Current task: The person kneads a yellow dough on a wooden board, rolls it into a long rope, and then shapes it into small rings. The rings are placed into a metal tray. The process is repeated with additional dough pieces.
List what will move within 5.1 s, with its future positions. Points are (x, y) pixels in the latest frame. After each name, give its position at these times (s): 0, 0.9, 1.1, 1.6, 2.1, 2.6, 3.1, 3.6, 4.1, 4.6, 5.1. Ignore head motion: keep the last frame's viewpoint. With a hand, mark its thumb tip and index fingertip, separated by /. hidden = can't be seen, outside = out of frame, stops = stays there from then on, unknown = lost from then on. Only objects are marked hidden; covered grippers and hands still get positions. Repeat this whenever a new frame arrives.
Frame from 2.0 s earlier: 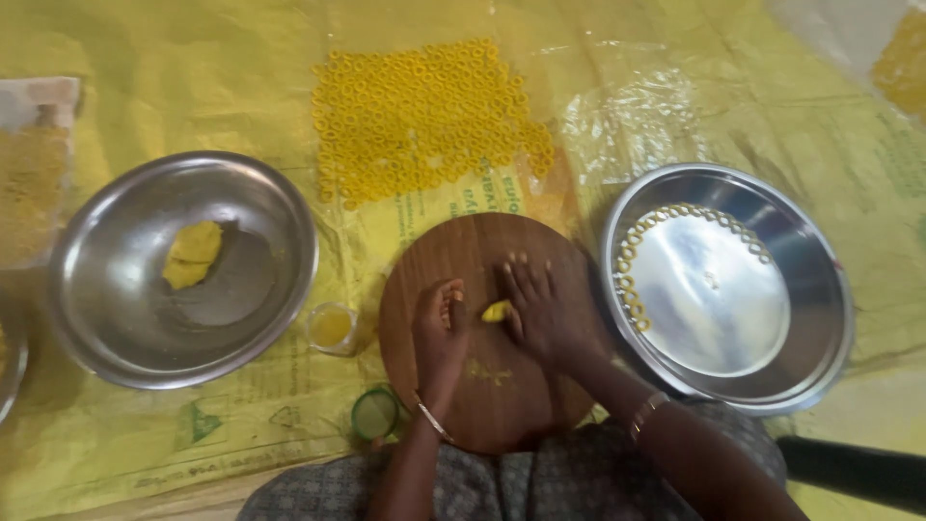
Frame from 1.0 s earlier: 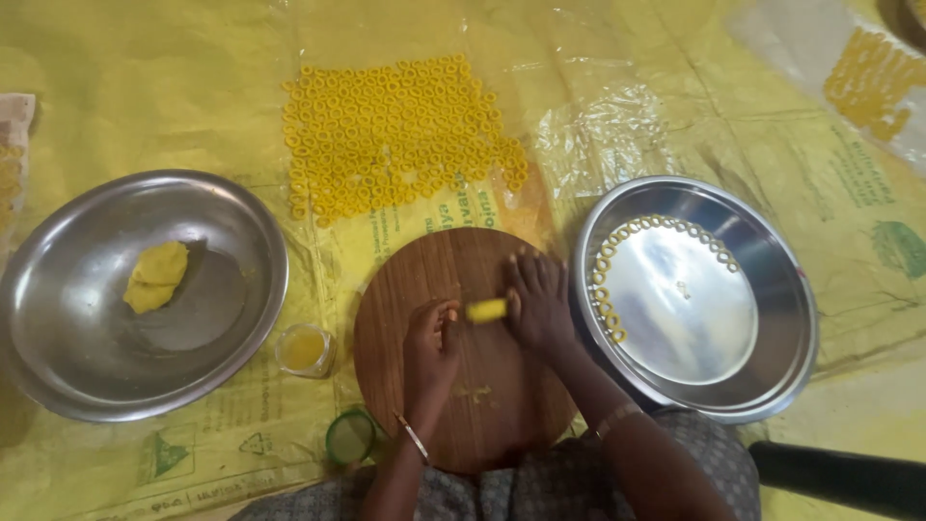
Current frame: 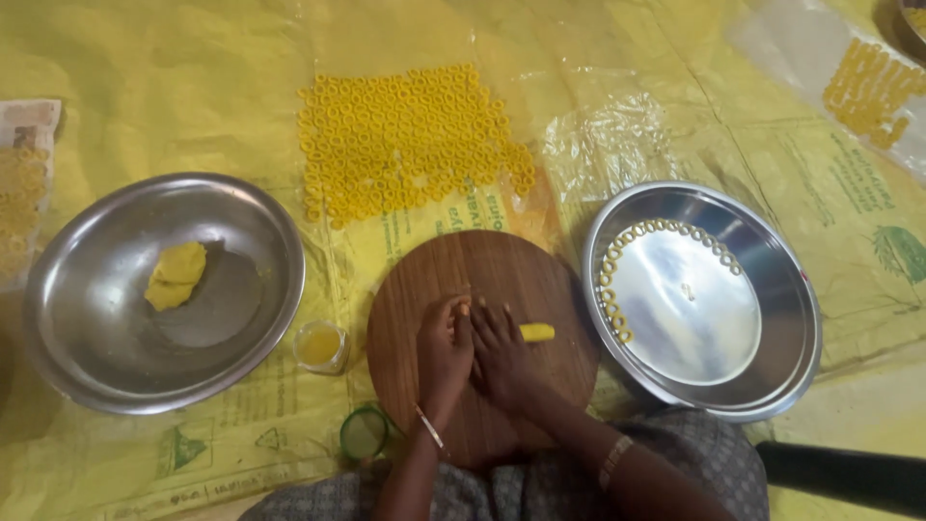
small piece of yellow dough: (518, 334) (513, 326) (512, 359) (492, 284) (506, 354) (492, 299) (508, 367) (491, 297) (513, 365) (498, 290) (513, 359)
left hand: (466, 308)/(467, 297) (449, 300)/(449, 291) (445, 304)/(443, 292) (450, 295)/(451, 284) (441, 306)/(439, 297) (445, 301)/(439, 286) (442, 313)/(433, 297) (451, 307)/(443, 291) (450, 314)/(442, 298) (452, 309)/(445, 290) (454, 319)/(447, 302)
right hand: (468, 364)/(465, 322) (468, 355)/(461, 306) (473, 412)/(464, 369) (426, 266)/(431, 225) (474, 406)/(478, 354) (447, 278)/(460, 234) (491, 419)/(487, 371) (467, 267)/(472, 228) (518, 411)/(515, 364) (492, 251)/(501, 214) (532, 395)/(529, 350)

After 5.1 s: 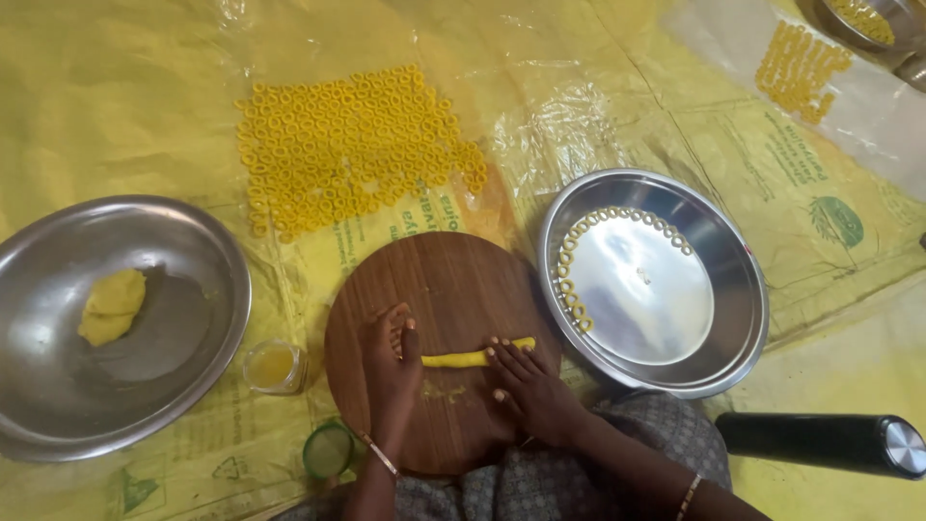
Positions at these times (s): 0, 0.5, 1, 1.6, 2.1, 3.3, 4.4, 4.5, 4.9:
small piece of yellow dough: (476, 357) (457, 298) (479, 367) (467, 294) (483, 362) (464, 345) (444, 343) (445, 341) (459, 353)
left hand: (410, 324)/(402, 308) (416, 314)/(412, 298) (416, 324)/(411, 308) (425, 313)/(419, 297) (413, 324)/(407, 309) (414, 364)/(408, 341) (427, 355)/(424, 322) (428, 358)/(428, 317) (449, 366)/(441, 353)
right hand: (497, 391)/(491, 347) (462, 261)/(471, 227) (511, 407)/(518, 358) (477, 270)/(493, 231) (515, 403)/(526, 351) (517, 345)/(516, 325) (448, 395)/(454, 355) (454, 389)/(456, 354) (494, 350)/(476, 337)

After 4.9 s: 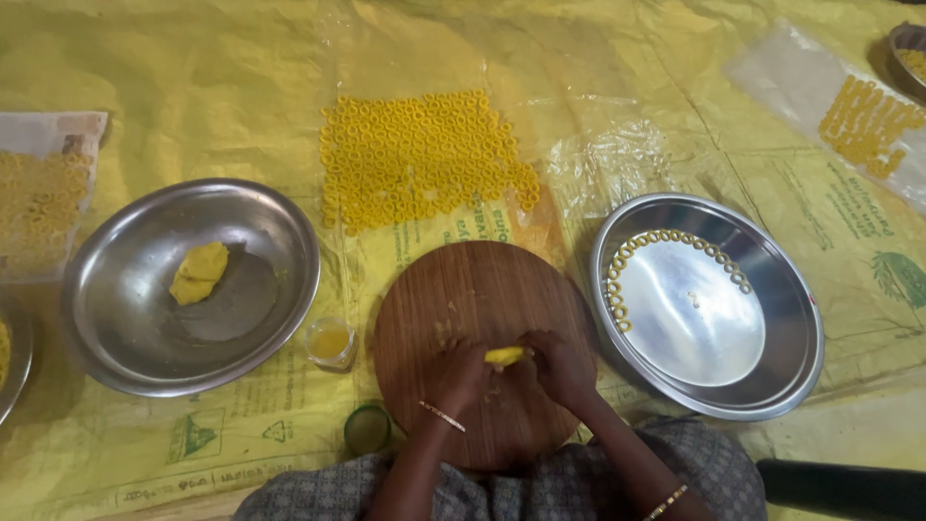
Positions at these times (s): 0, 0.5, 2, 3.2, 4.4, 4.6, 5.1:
small piece of yellow dough: (502, 356) (489, 346) (503, 356) (484, 299) (507, 342) (513, 366) (495, 333)
left hand: (491, 368)/(484, 354) (484, 360)/(470, 340) (454, 343)/(445, 302) (436, 334)/(427, 304) (477, 357)/(470, 311) (486, 384)/(484, 340) (476, 352)/(476, 329)
right hand: (536, 358)/(520, 342) (501, 357)/(509, 322) (455, 336)/(447, 292) (438, 263)/(453, 228) (492, 344)/(504, 303) (532, 387)/(531, 350) (500, 282)/(511, 250)

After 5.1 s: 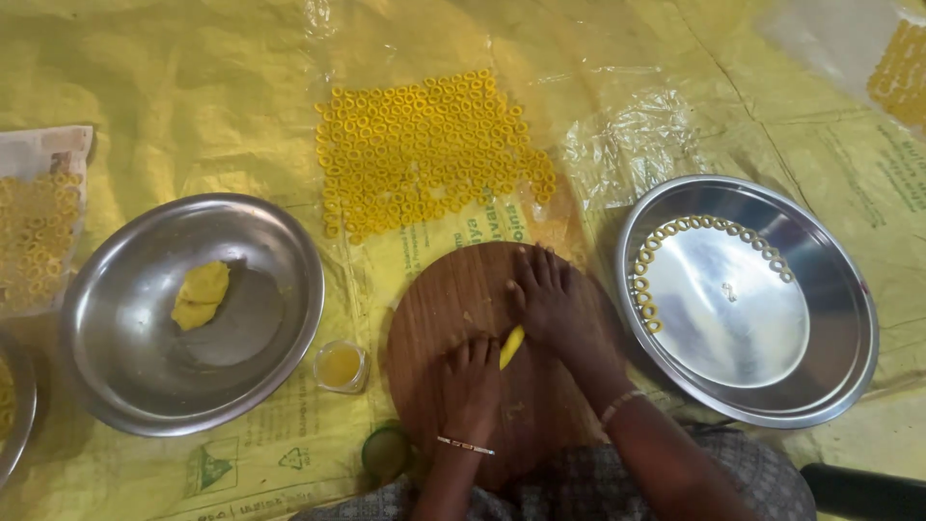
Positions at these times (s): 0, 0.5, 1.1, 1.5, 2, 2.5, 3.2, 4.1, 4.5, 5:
small piece of yellow dough: (512, 344) (529, 363) (512, 347) (502, 357) (499, 321) (498, 355) (480, 324) (477, 307) (483, 366) (492, 356)
left hand: (493, 366)/(492, 340) (486, 375)/(482, 360) (494, 368)/(481, 364) (492, 367)/(481, 369) (510, 374)/(503, 365) (475, 348)/(471, 342) (473, 345)/(465, 333) (464, 344)/(459, 331) (446, 353)/(444, 343) (466, 372)/(457, 343)
right hand: (515, 290)/(526, 254) (575, 391)/(576, 348) (529, 292)/(539, 258) (525, 374)/(523, 338) (492, 315)/(488, 274) (489, 400)/(510, 355) (474, 336)/(497, 291) (476, 313)/(485, 272) (511, 376)/(497, 349) (520, 375)/(517, 342)

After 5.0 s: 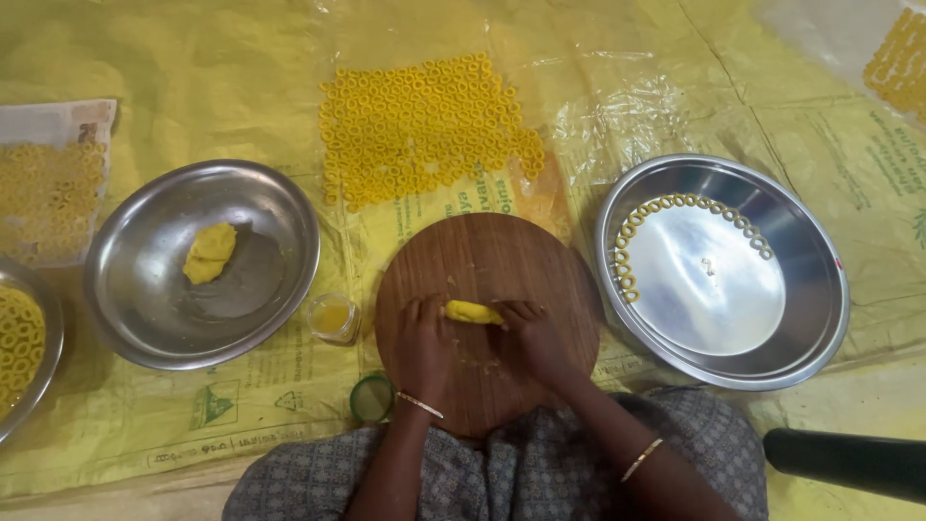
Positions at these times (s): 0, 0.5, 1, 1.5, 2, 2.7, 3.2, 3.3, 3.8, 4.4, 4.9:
small piece of yellow dough: (472, 313) (489, 286) (487, 312) (488, 285) (494, 317) (501, 283) (504, 332) (504, 331) (512, 286) (506, 333) (503, 282)
left hand: (447, 326)/(440, 299) (505, 259)/(488, 226) (514, 336)/(484, 284) (521, 265)/(494, 224) (524, 332)/(514, 290) (541, 247)/(520, 214) (554, 364)/(546, 322) (561, 356)/(544, 314) (575, 258)/(561, 221) (524, 346)/(500, 302) (516, 243)/(497, 208)
right hand: (498, 332)/(497, 302) (530, 304)/(533, 281) (553, 304)/(553, 284) (562, 288)/(555, 279) (564, 290)/(554, 279) (576, 288)/(566, 278) (589, 285)/(581, 275) (592, 284)/(584, 274) (602, 269)/(596, 258) (566, 299)/(564, 293) (544, 300)/(558, 269)

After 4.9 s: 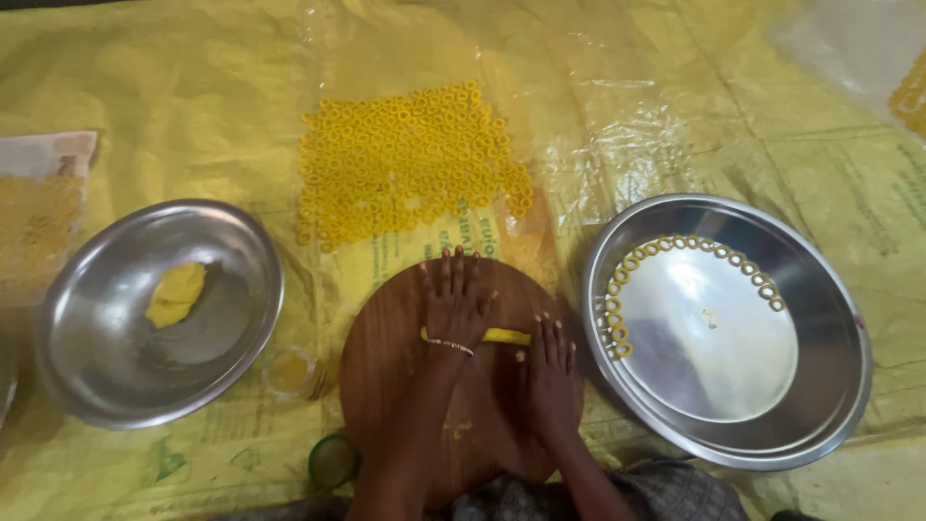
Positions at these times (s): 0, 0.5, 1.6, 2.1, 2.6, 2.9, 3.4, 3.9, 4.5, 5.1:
small piece of yellow dough: (477, 334) (468, 379) (472, 376) (466, 361) (460, 350) (464, 386) (466, 348) (465, 356) (475, 351) (475, 340)
left hand: (493, 291)/(474, 252) (468, 422)/(448, 370) (448, 437)/(430, 378) (450, 352)/(435, 307) (449, 303)/(432, 269) (469, 406)/(455, 354) (488, 329)/(461, 285) (494, 343)/(480, 296) (553, 374)/(521, 326) (547, 372)/(530, 317)
right hand: (521, 357)/(537, 322) (526, 378)/(524, 356) (533, 374)/(525, 353) (525, 353)/(527, 349) (527, 348)/(530, 350) (528, 357)/(528, 352) (535, 352)/(534, 345) (538, 352)/(536, 343) (586, 376)/(576, 352) (589, 355)/(591, 331)

